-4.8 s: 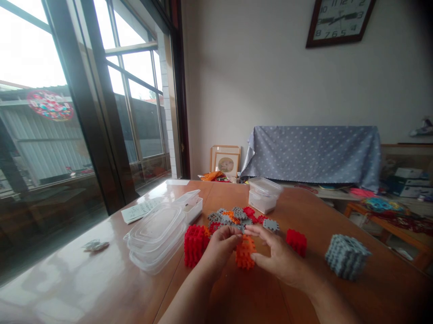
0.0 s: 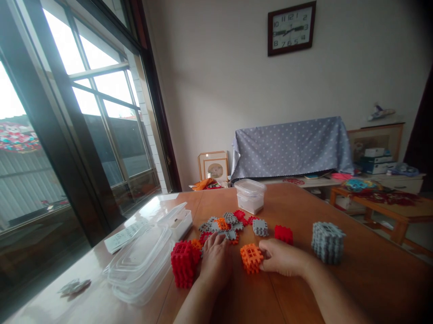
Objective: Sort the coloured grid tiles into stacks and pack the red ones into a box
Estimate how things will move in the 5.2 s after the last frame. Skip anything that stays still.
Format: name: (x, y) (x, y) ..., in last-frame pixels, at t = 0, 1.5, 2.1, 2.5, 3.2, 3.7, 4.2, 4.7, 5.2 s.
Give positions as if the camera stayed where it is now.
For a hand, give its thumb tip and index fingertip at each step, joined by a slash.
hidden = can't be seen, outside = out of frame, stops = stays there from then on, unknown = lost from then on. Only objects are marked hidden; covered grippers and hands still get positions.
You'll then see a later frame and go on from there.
solid grey tile: hidden (230, 235) (246, 228) (260, 221) (258, 222) stops
solid grey tile: hidden hidden hidden (227, 237) (227, 237) (225, 238) (223, 239) (221, 230) (224, 235)
left hand: (228, 254)/(232, 245) (224, 234)/(222, 228) (229, 235)/(228, 228) (227, 236)/(225, 236) (223, 238)/(220, 234) (224, 241)/(218, 235) (222, 245)/(218, 236) (222, 239)/(217, 231) (225, 236)/(225, 239)
right hand: (264, 269)/(263, 263) (259, 235)/(258, 232) (252, 236)/(247, 220) (265, 227)/(264, 216) (259, 224)/(257, 215) unknown

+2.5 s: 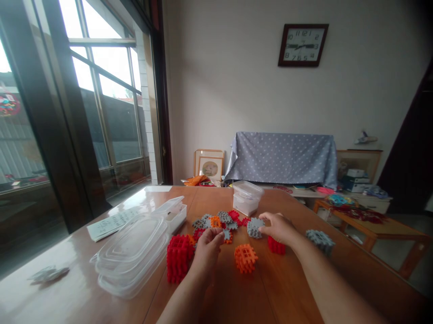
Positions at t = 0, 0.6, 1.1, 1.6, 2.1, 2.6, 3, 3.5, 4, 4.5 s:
solid grey tile: (227, 235) (227, 235) (223, 236) (220, 237) (220, 227) (225, 232) (249, 214) (253, 224) hidden hidden
left hand: (226, 234)/(223, 234) (220, 236)/(217, 231) (220, 239)/(214, 232) (217, 242)/(214, 233) (219, 237)/(214, 228) (225, 233)/(223, 237) (225, 231)/(224, 235) (225, 233)/(224, 237) (224, 239)/(221, 238) (222, 239)/(221, 237)

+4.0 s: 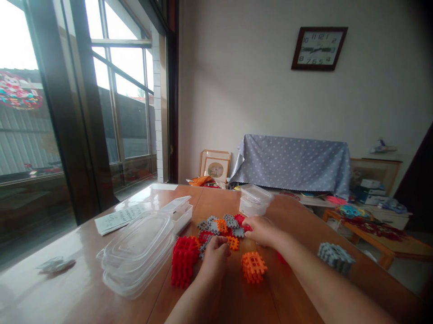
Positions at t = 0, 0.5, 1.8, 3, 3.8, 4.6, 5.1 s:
solid grey tile: (238, 232) (234, 232) (258, 222) hidden (261, 229) hidden hidden
solid grey tile: hidden hidden hidden hidden (219, 234) (232, 235) (240, 232)
left hand: (231, 244)/(228, 242) (230, 244)/(228, 241) (233, 240)/(231, 241) (233, 266)/(235, 264) (236, 265)/(236, 266) (227, 233)/(223, 240) (233, 236)/(231, 239)
right hand: (249, 235)/(246, 231) (241, 241)/(238, 238) (260, 231)/(256, 218) (223, 231)/(214, 224) (222, 235)/(216, 231) (233, 228)/(230, 222) (243, 238)/(238, 221)

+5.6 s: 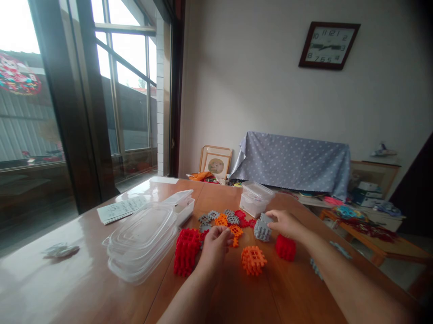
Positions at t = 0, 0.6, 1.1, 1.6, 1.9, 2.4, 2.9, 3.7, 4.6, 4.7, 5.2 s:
orange grid tile: (254, 256) (254, 256) (259, 254) (274, 293) (274, 293) (269, 292) (265, 251) (255, 253) (277, 262) stops
left hand: (232, 229)/(228, 233) (233, 236)/(228, 233) (260, 270)/(251, 244) (265, 270)/(256, 248) (263, 272)/(255, 248) (260, 273)/(254, 249) (256, 271)/(254, 250) (252, 270)/(249, 247) (253, 279)/(249, 241) (254, 278)/(249, 242) (268, 283)/(257, 242)
right hand: (270, 225)/(263, 219) (273, 222)/(271, 216) (266, 239)/(267, 250) (274, 247)/(280, 262) (281, 307)/(279, 288) (281, 294)/(284, 302) (269, 239)/(260, 241) (261, 247)/(261, 248) (281, 229)/(277, 232) (289, 227)/(283, 229) (305, 222)/(296, 224)

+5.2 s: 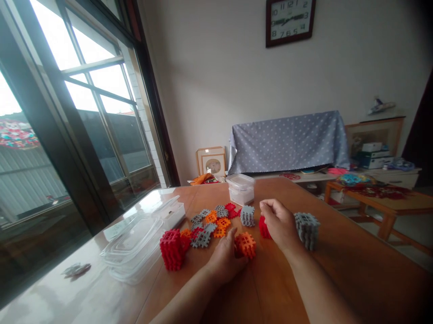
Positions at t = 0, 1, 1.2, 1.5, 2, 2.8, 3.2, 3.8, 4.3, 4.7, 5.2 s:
solid grey tile: hidden (217, 230) (217, 230) (218, 225) (232, 233) (234, 227) (242, 210) (247, 202) (247, 204) (247, 206) (248, 208)
left hand: (247, 262)/(238, 229) (218, 241)/(215, 234) (219, 240)/(219, 239) (220, 227)/(220, 235) (227, 230)/(228, 232) (234, 236)/(230, 223) (241, 218)/(240, 208) (243, 215)/(245, 203) (244, 219)/(247, 201) (244, 218)/(247, 205) (244, 217)/(248, 201)
right hand: (263, 203)/(261, 206) (260, 206)/(258, 209) (260, 206)/(258, 209) (253, 211)/(252, 214) (240, 241)/(231, 220) (243, 229)/(241, 216) (268, 201)/(267, 199) stops

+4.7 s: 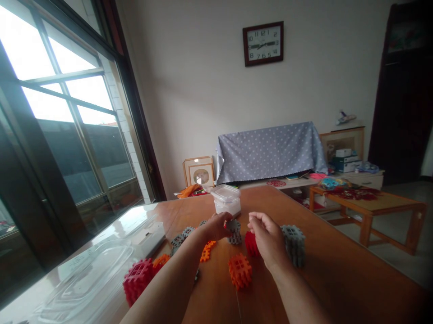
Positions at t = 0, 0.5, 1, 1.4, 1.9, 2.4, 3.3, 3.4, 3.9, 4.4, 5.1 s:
grey grid tile: hidden hidden (189, 278) (191, 270) (194, 260) (206, 255) (211, 247) (211, 247) (209, 247) (210, 247) (215, 235)
left hand: (229, 236)/(233, 220) (229, 235)/(233, 216) (206, 241)/(210, 232) (197, 284)/(201, 269) (203, 262)/(205, 263) (203, 245)/(203, 246) (203, 244)/(204, 239) (202, 245)/(203, 239) (202, 245)/(202, 240) (202, 244)/(202, 239) (198, 239)/(202, 236)
right hand: (252, 217)/(249, 216) (251, 217)/(249, 216) (244, 222)/(242, 224) (239, 226)/(238, 229) (244, 222)/(243, 224) (219, 252)/(218, 234) (217, 256)/(219, 242) (219, 255)/(220, 241) (219, 252)/(219, 254) (210, 260)/(220, 248) (219, 245)/(225, 237)

